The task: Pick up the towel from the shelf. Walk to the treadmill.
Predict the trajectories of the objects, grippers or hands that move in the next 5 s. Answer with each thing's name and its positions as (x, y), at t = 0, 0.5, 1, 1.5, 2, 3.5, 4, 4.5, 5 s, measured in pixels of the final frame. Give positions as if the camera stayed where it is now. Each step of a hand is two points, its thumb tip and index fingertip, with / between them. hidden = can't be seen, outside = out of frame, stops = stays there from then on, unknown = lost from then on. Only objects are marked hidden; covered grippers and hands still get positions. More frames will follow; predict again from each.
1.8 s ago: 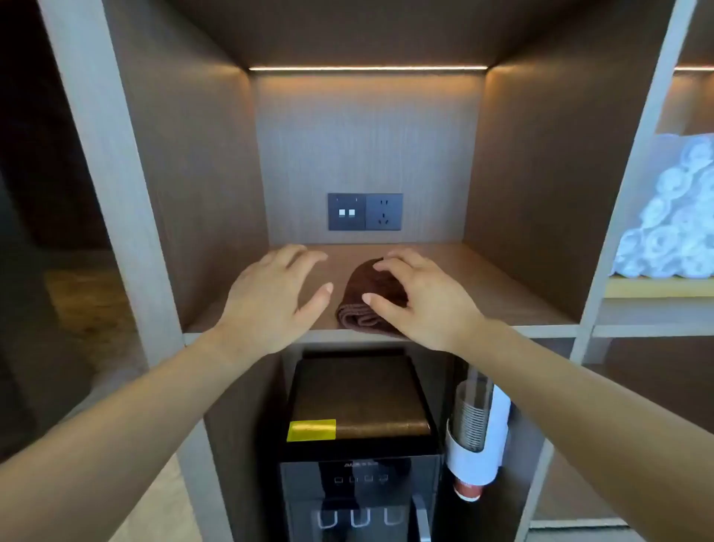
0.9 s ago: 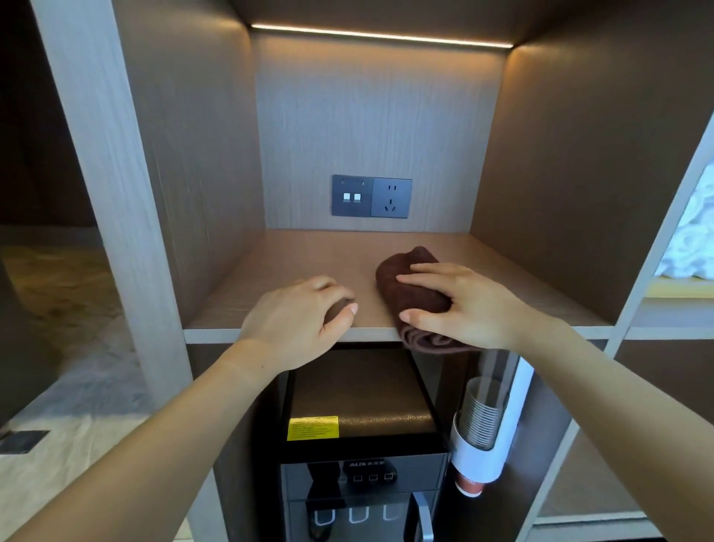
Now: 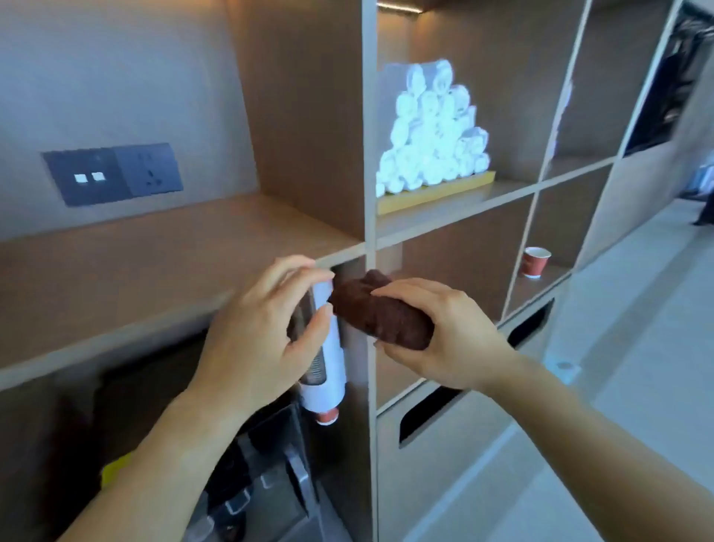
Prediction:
brown folded towel: (383, 312) outside outside outside outside outside outside hidden hidden
left hand: (324, 303)/(331, 277) outside outside outside outside outside outside unknown
right hand: (378, 346)/(369, 296) outside outside outside outside outside outside unknown

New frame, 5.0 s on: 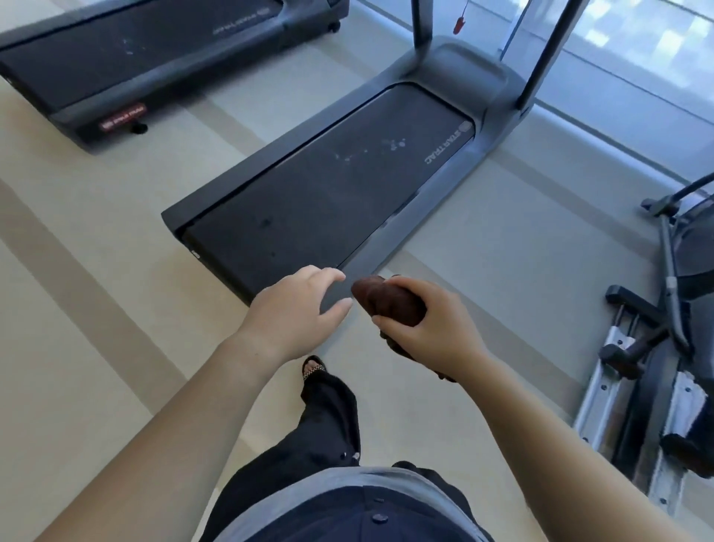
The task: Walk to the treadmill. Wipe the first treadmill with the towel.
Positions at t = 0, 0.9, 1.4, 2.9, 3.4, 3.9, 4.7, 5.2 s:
brown folded towel: (393, 304) (323, 165) (291, 237) (271, 262) (250, 247) (216, 231) (215, 229) (252, 256)
left hand: (350, 295)/(345, 271) (310, 175)/(297, 175) (284, 254)/(277, 252) (258, 279)/(244, 275) (231, 260)/(219, 255) (230, 258)/(217, 253) (229, 259)/(216, 254) (249, 281)/(235, 278)
right hand: (378, 320)/(378, 291) (323, 173)/(311, 163) (293, 245)/(285, 235) (272, 278)/(260, 261) (242, 257)/(234, 243) (208, 240)/(201, 226) (209, 237)/(202, 224) (248, 268)/(239, 255)

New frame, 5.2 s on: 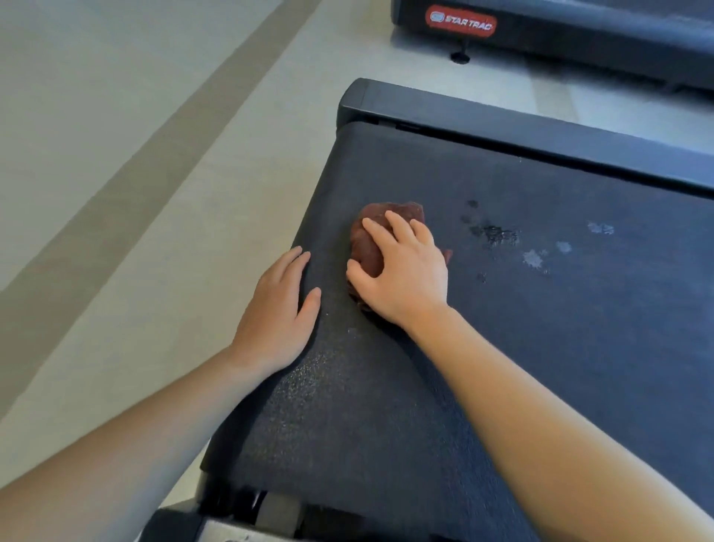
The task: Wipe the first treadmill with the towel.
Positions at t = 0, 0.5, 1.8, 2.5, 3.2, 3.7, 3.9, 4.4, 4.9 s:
brown folded towel: (388, 248) (359, 192) (381, 283) (335, 408) (339, 378) (457, 321) (477, 339) (506, 284) (505, 277)
left hand: (315, 286)/(306, 248) (308, 293)/(297, 251) (282, 356)/(276, 311) (223, 399)/(221, 362) (242, 414)/(240, 373) (333, 351)/(327, 299) (401, 341)/(406, 294) (439, 293)/(440, 255) (437, 294)/(440, 258)
right hand: (348, 257)/(366, 218) (325, 186)/(345, 156) (343, 285)/(361, 242) (279, 438)/(297, 362) (294, 407)/(310, 337) (420, 320)/(445, 279) (436, 345)/(457, 294) (474, 277)/(493, 242) (474, 278)/(486, 243)

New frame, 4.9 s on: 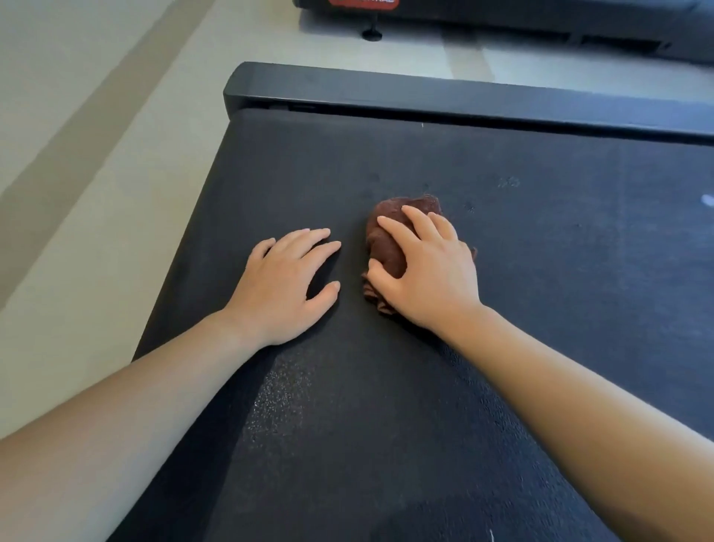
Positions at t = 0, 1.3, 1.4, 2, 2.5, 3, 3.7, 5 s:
brown folded towel: (405, 248) (376, 169) (367, 158) (361, 151) (447, 220) (446, 217) (458, 241) (534, 420)
left hand: (336, 279)/(337, 240) (317, 208)/(320, 178) (305, 192)/(306, 162) (302, 186)/(301, 157) (360, 256)/(350, 220) (382, 283)/(369, 241) (377, 285)/(367, 247) (439, 433)/(423, 363)
right hand: (371, 255)/(383, 216) (347, 170)/(356, 144) (338, 157)/(349, 132) (332, 154)/(343, 128) (417, 232)/(424, 200) (410, 231)/(420, 195) (431, 260)/(429, 221) (535, 507)/(490, 413)

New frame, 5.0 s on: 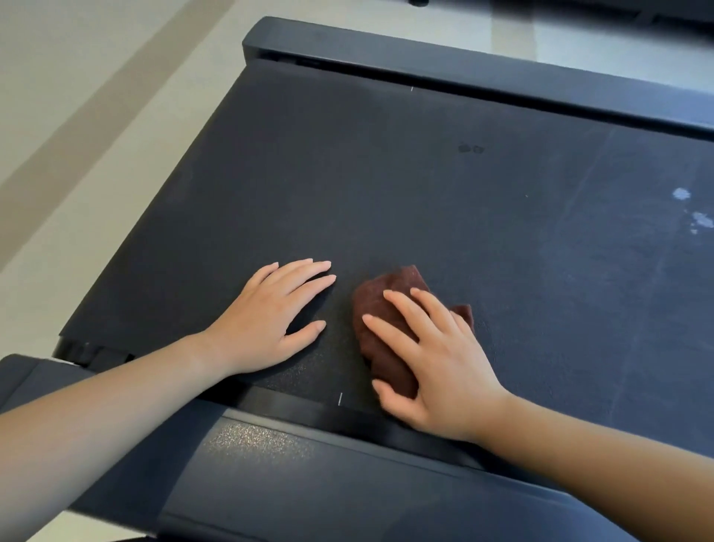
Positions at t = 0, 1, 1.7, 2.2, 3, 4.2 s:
brown folded towel: (398, 326) (450, 231) (454, 158) (447, 176) (422, 120) (388, 97)
left hand: (323, 322)/(334, 277) (389, 246)/(404, 214) (390, 191)/(401, 164) (385, 192)/(395, 164) (374, 163)/(380, 135) (371, 158)/(360, 123)
right hand: (376, 383)/(369, 317) (419, 231)/(435, 203) (429, 146)/(446, 126) (415, 179)/(431, 152) (389, 122)/(408, 95) (363, 99)/(375, 75)

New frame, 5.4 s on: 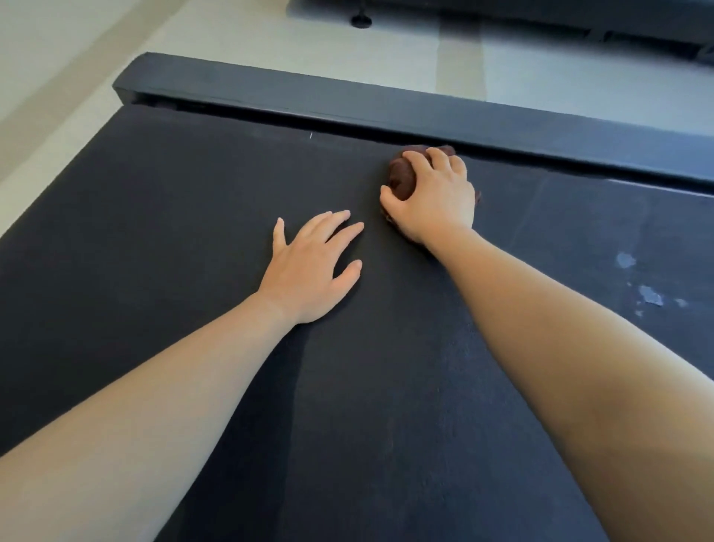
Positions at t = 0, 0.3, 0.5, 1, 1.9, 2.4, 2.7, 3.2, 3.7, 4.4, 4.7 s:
brown folded towel: (421, 182) (428, 174) (449, 187) (462, 295) (591, 538) (544, 391) (581, 416) (543, 253) (494, 184) (645, 354) (667, 341)
left hand: (357, 258)/(360, 220) (356, 258)/(362, 222) (357, 258)/(362, 222) (354, 265)/(355, 231) (423, 406)/(403, 361) (442, 426)/(428, 373) (480, 424)/(471, 365) (503, 292)/(490, 249) (508, 294)/(484, 245) (534, 326)/(512, 279) (569, 315)/(549, 270)
right hand: (385, 185)/(407, 156) (396, 179)/(416, 146) (414, 194)/(437, 162) (419, 301)/(451, 263) outside/(547, 510) (501, 422)/(511, 353) (542, 446)/(550, 373) (511, 259)/(527, 220) (468, 190)/(479, 155) (612, 382)/(613, 320) (627, 352)/(642, 304)

